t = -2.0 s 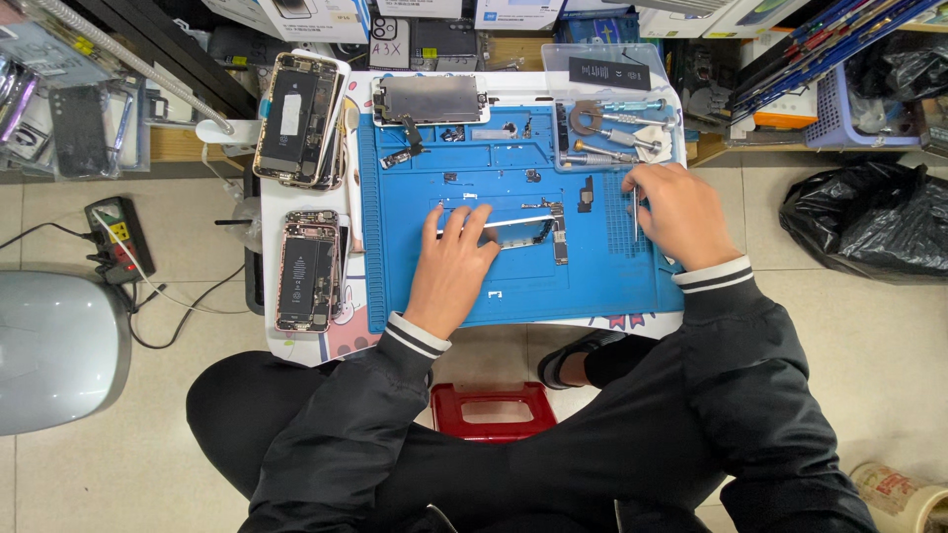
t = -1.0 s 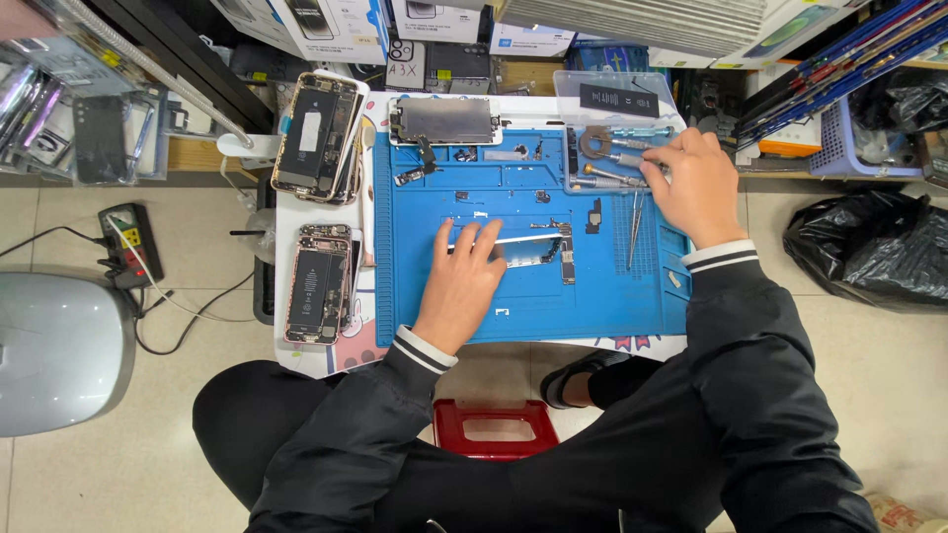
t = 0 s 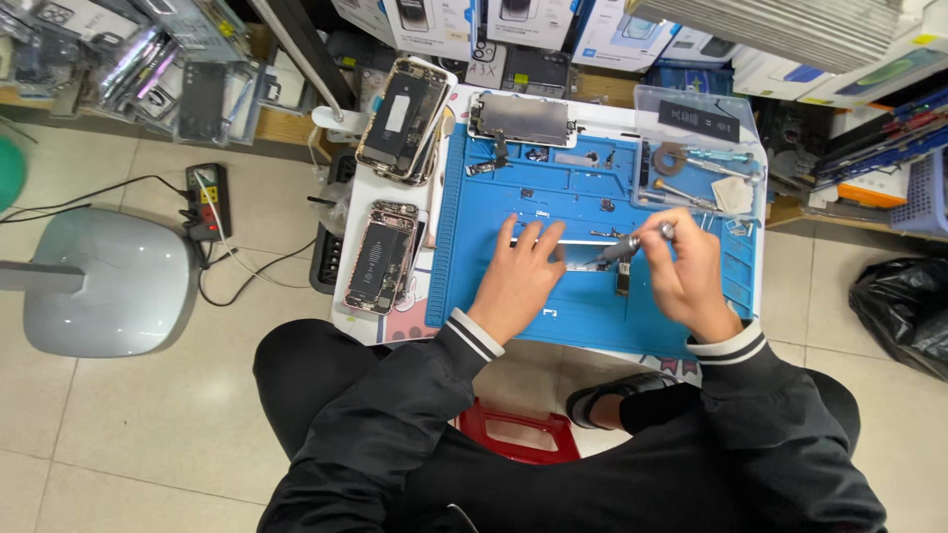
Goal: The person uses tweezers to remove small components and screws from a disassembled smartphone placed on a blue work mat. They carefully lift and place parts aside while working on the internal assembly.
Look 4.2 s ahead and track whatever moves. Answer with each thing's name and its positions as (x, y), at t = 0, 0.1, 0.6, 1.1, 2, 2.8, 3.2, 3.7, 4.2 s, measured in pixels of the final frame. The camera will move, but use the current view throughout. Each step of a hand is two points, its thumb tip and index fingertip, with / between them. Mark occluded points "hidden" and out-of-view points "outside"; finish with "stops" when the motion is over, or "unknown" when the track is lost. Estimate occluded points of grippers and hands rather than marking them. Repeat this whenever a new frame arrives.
grey precision screwdriver: (622, 249) (613, 254) (598, 259) (593, 259) (594, 255) (588, 256) (586, 255) (564, 249) (570, 247)
right hand: (647, 232)/(643, 236) (620, 243)/(623, 245) (595, 257)/(602, 258) (591, 258)/(598, 257) (588, 252)/(596, 253) (581, 253)/(588, 251) (579, 254)/(586, 253) (566, 245)/(571, 242) (571, 240)/(574, 237)

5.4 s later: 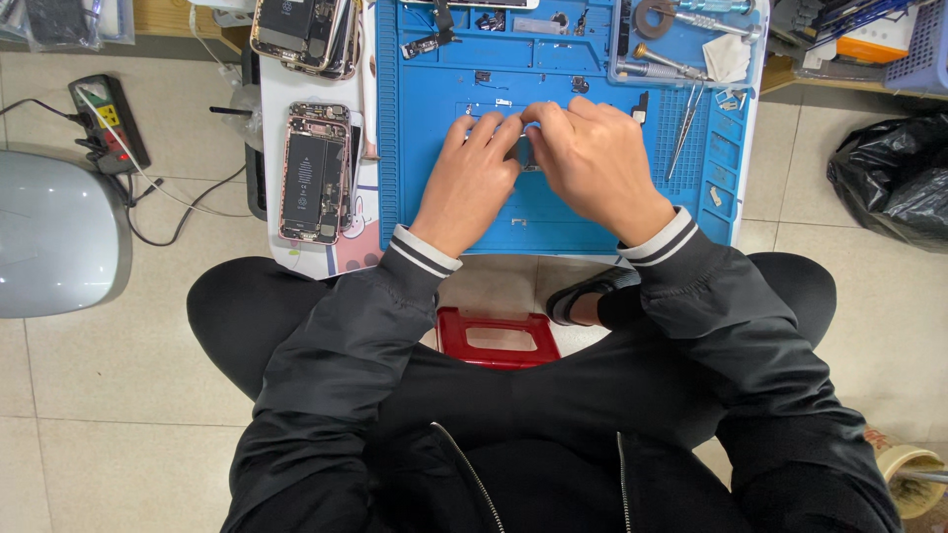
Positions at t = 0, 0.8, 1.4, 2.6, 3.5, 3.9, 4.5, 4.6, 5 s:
metal tweezers: (684, 132) (684, 132) (684, 132) (684, 132) (684, 132) (684, 132) (670, 171) (639, 163) (599, 174)
grey precision screwdriver: (530, 133) (527, 134) (526, 140) (579, 150) (704, 41) (698, 50) stops
left hand: (498, 165)/(500, 179) (499, 162)/(504, 171) (504, 157)/(507, 166) (510, 179)/(517, 170) (507, 175)/(543, 176) (525, 181)/(535, 175) stops
right hand: (537, 123)/(536, 120) (546, 126)/(531, 116) (548, 135)/(530, 116) (593, 128)/(576, 115) (724, 51)/(718, 37) (688, 121)/(689, 98) (651, 156)/(661, 145) (613, 169)/(611, 164) (572, 170)/(572, 176)

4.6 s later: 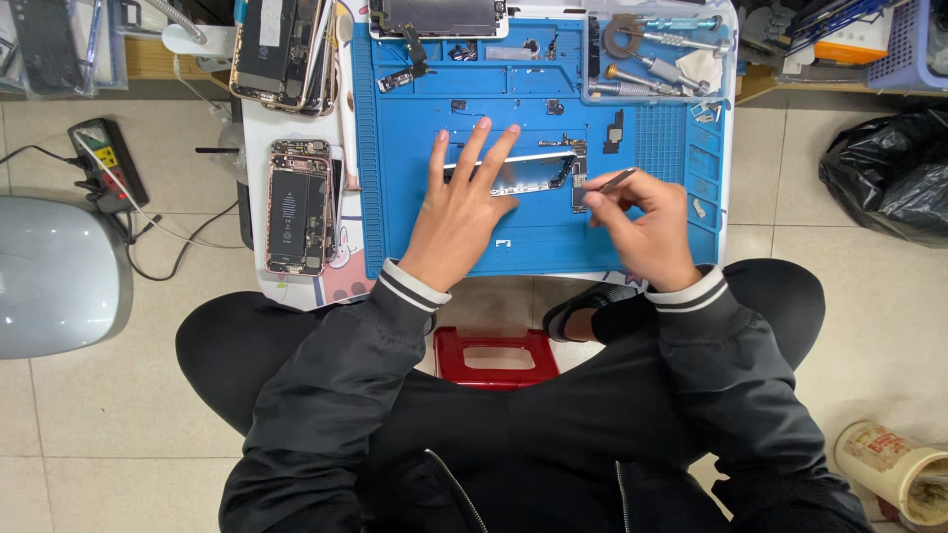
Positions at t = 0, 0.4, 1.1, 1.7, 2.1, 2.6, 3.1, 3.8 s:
metal tweezers: (610, 185) (573, 197) (558, 189) (559, 186) (623, 149) (572, 47) (559, 48) (623, 76)
left hand: (505, 207)/(511, 201) (502, 203)/(509, 195) (495, 199)/(502, 191) (495, 200)/(501, 191) (493, 200)/(499, 191) stops
right hand: (586, 192)/(584, 187) (547, 194)/(548, 200) (541, 184)/(542, 188) (541, 183)/(543, 187) (590, 137)/(588, 144) (551, 46)/(547, 60) (539, 50)/(540, 72) (596, 69)/(591, 78)

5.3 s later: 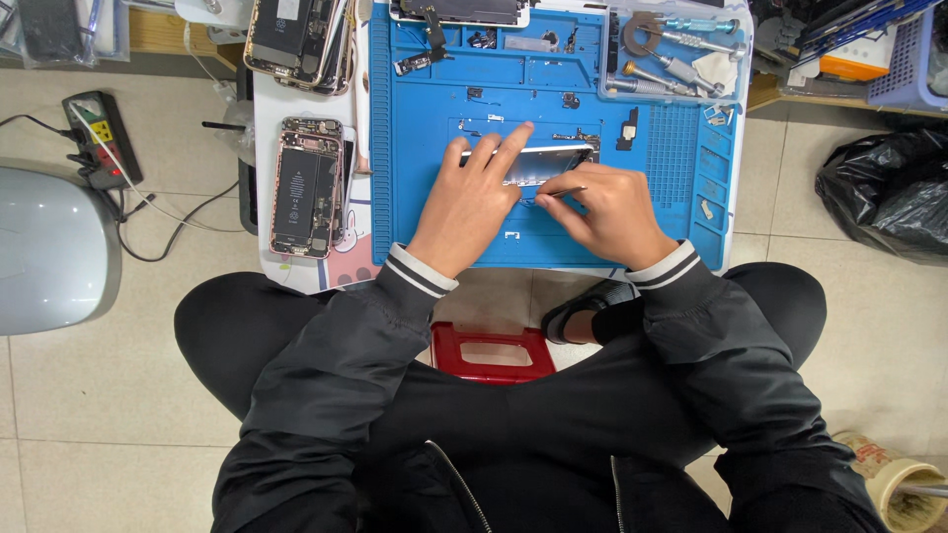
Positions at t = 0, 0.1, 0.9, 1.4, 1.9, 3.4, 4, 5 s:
metal tweezers: (560, 194) (559, 195) (557, 198) (578, 189) (618, 56) (691, 95) (684, 152) (682, 151)
left hand: (505, 193)/(512, 189) (506, 193)/(510, 192) (509, 190)/(510, 186) (503, 176)/(506, 176) (498, 171)/(498, 191) (503, 169)/(528, 146) (509, 184)/(525, 151) (510, 166)/(537, 146)
right hand: (543, 190)/(542, 194) (543, 192)/(542, 196) (543, 194)/(541, 198) (553, 188)/(553, 194) (597, 50)/(595, 62) (696, 111)/(696, 98) (683, 140)/(692, 126) (698, 78)/(700, 68)

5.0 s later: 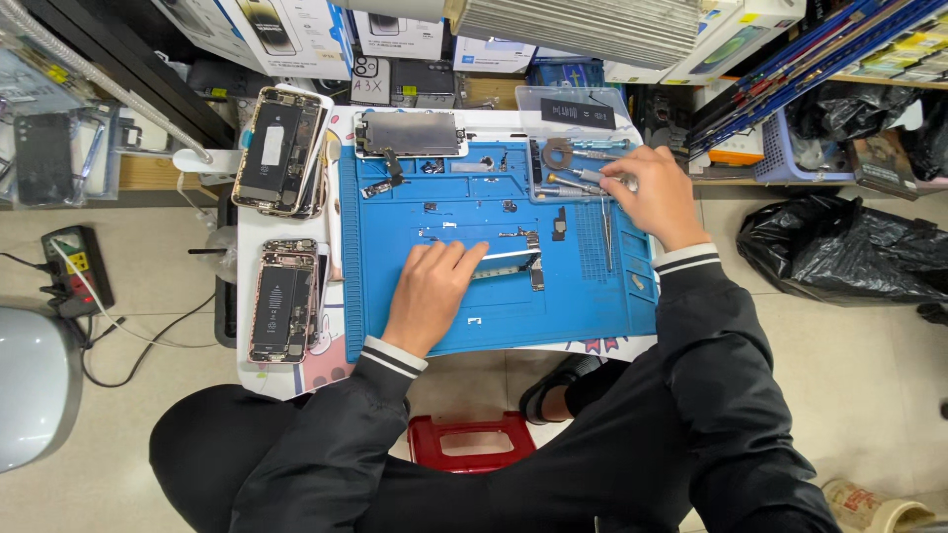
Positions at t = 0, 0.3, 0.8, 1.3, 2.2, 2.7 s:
grey precision screwdriver: (604, 179) (610, 164) (562, 222) (592, 232) (542, 263) (539, 251)
left hand: (464, 265)/(484, 247) (465, 262)/(482, 249) (464, 260)/(480, 250) (465, 277)/(481, 256) (508, 303)/(502, 275) (495, 272)/(495, 281)
right hand: (607, 183)/(608, 176) (614, 175)/(620, 161) (576, 200)/(571, 214) (624, 198)/(612, 219) (533, 248)/(547, 253) (551, 228)/(551, 246)

